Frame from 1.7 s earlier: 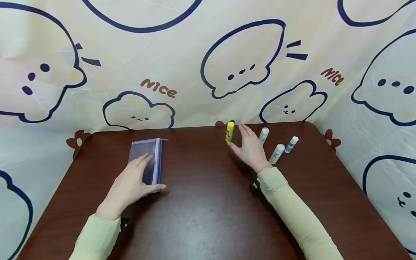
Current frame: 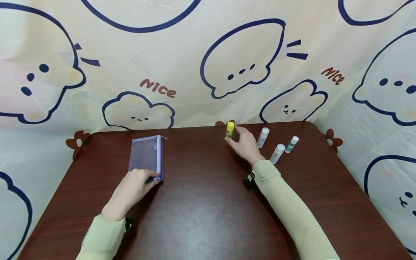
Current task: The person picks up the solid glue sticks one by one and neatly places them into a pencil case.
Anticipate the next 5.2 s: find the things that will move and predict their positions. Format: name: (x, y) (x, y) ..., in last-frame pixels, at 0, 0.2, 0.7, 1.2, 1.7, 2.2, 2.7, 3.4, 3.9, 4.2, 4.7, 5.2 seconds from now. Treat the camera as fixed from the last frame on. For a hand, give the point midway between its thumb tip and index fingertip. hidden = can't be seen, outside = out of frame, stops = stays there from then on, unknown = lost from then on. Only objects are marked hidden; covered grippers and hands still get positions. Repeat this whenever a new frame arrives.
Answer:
purple mesh pencil case: (146, 159) (146, 158) (155, 154) (165, 151) (175, 150) stops
yellow glue stick: (229, 131) (229, 131) (229, 131) (229, 131) (229, 132) (229, 131) (228, 131) (226, 131) (223, 132) (222, 132) (220, 135) (218, 137)
left hand: (154, 179) (154, 177) (158, 172) (166, 167) (175, 165) (178, 165) stops
right hand: (226, 132) (225, 132) (225, 132) (224, 131) (225, 129) (224, 130) (223, 129) (222, 130) (219, 130) (217, 131) (215, 133) (213, 135)

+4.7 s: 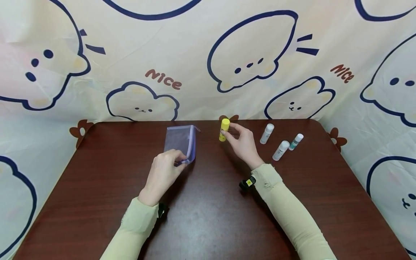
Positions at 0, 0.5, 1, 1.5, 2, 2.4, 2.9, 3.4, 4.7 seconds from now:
purple mesh pencil case: (179, 144) (180, 144) (184, 144) (185, 144) stops
yellow glue stick: (224, 130) (223, 132) (220, 134) (218, 136) (215, 136) (212, 135) (209, 136) (206, 139) (202, 146)
left hand: (183, 162) (183, 162) (186, 162) (188, 162) (189, 162) stops
right hand: (220, 128) (218, 130) (215, 132) (214, 132) (212, 132) (210, 131) (206, 130) (203, 133) (199, 139)

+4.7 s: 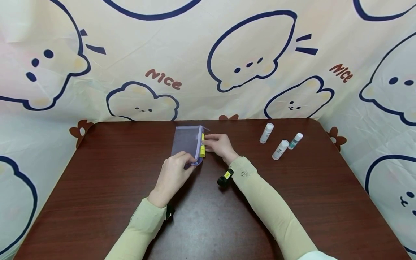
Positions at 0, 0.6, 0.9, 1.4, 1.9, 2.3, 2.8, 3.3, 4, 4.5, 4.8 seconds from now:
yellow glue stick: (202, 146) (187, 145) stops
right hand: (199, 139) (200, 137) (201, 134) (203, 132) (206, 129) (210, 127) (218, 122) (227, 118) (237, 116) (245, 115) (250, 114)

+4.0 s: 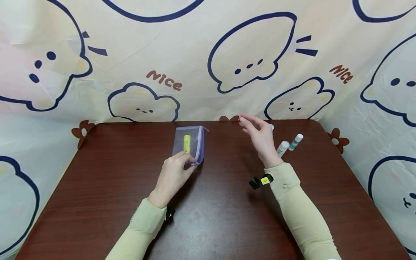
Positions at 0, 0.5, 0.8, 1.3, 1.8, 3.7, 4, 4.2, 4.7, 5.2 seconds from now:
right hand: (237, 117) (245, 116) (250, 115) (257, 116) (266, 117) (286, 127) (285, 131) (283, 134) (280, 140) (275, 148)

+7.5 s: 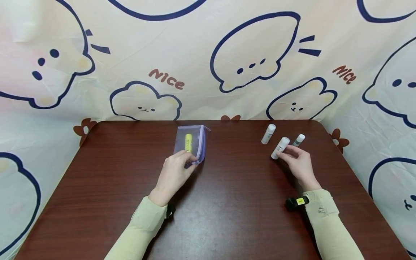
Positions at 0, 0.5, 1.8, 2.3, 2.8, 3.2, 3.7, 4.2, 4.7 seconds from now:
white glue stick: (280, 148) (276, 147) (268, 145) (264, 144) (260, 141) (257, 139) (251, 136) (247, 133) (241, 131)
right hand: (275, 149) (272, 149) (263, 146) (260, 144) (256, 142) (252, 140) (247, 137) (242, 134) (236, 132)

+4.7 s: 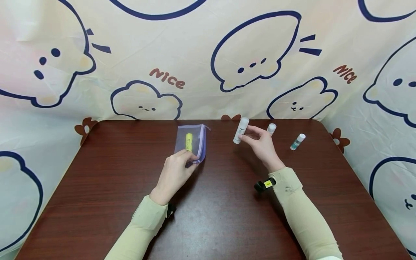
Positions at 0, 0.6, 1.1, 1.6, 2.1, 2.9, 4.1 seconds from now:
white glue stick: (241, 130) (231, 128) (223, 129) (216, 131) (213, 133) (209, 140) (206, 144)
right hand: (236, 131) (226, 129) (219, 129) (213, 130) (209, 133) (205, 139) (202, 142)

